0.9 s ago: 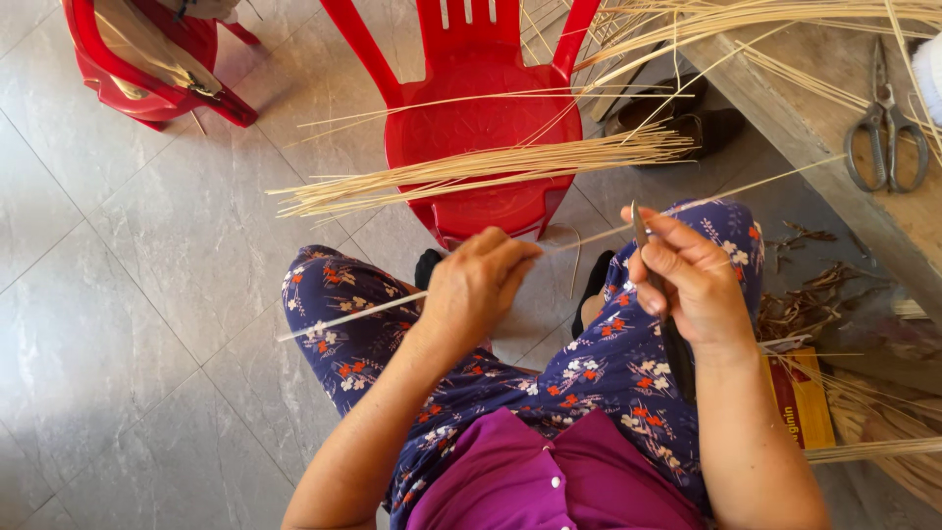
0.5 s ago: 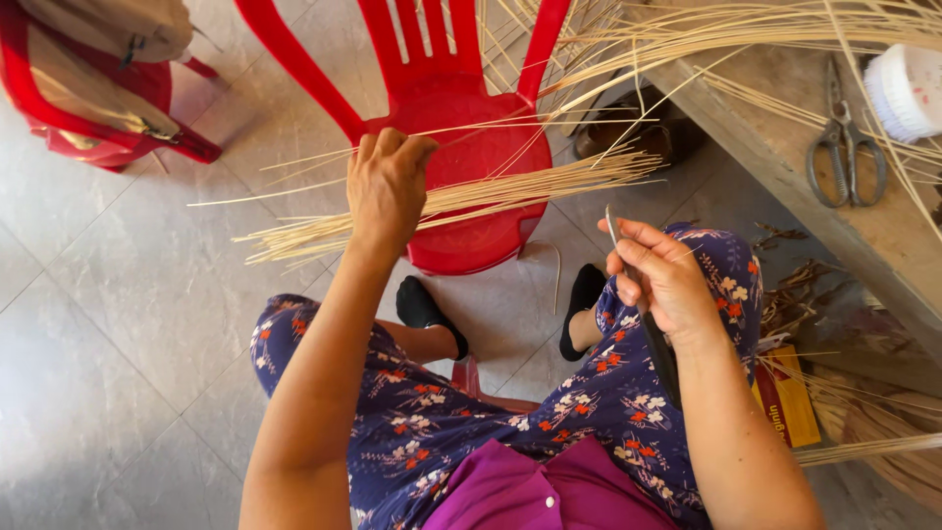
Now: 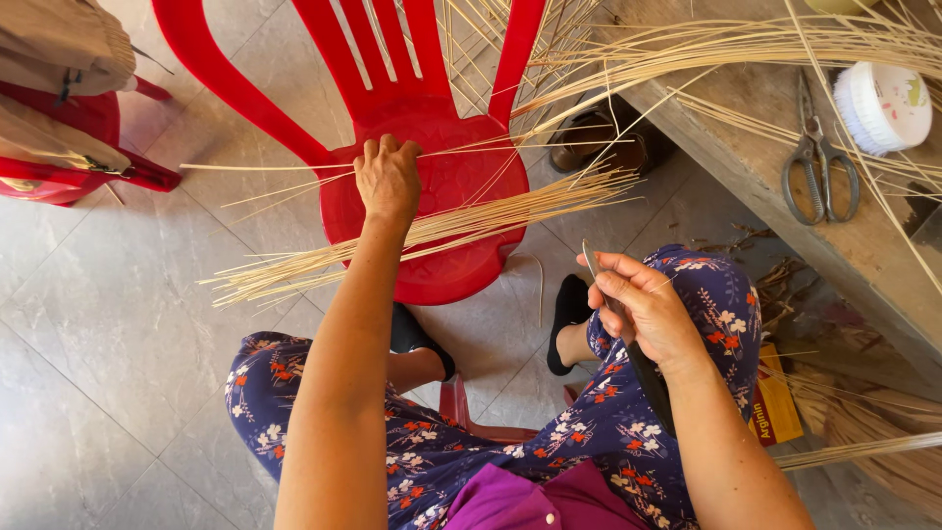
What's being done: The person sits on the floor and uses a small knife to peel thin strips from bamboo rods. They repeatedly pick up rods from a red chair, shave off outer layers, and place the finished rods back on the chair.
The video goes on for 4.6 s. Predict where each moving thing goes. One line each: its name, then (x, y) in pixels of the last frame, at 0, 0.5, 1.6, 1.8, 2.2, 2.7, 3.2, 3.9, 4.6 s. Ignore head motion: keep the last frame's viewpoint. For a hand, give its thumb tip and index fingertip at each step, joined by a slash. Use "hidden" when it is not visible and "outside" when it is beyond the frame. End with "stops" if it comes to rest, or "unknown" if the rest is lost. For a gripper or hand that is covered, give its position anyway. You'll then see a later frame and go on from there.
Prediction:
small dark knife: (627, 339) (627, 336) (619, 334) (615, 330) (604, 322) (571, 317) (601, 411) (597, 509) (645, 491)
thin bamboo rod: hidden hidden (373, 235) (340, 252) (350, 261) (387, 268) (469, 392) (547, 451) (543, 484)
left hand: (409, 156)/(415, 150) (441, 200)/(437, 199) (420, 202)/(417, 201) (409, 210)/(404, 210) (408, 224)/(402, 224) (380, 272)/(376, 271) (441, 424)/(443, 412) (534, 484)/(537, 467) (519, 512)/(525, 502)
right hand: (595, 267)/(573, 250) (597, 267)/(574, 252) (593, 269)/(577, 245) (589, 266)/(571, 254) (573, 261)/(565, 229) (530, 267)/(520, 235) (575, 361)/(544, 314) (566, 478)/(539, 434) (616, 447)/(590, 422)

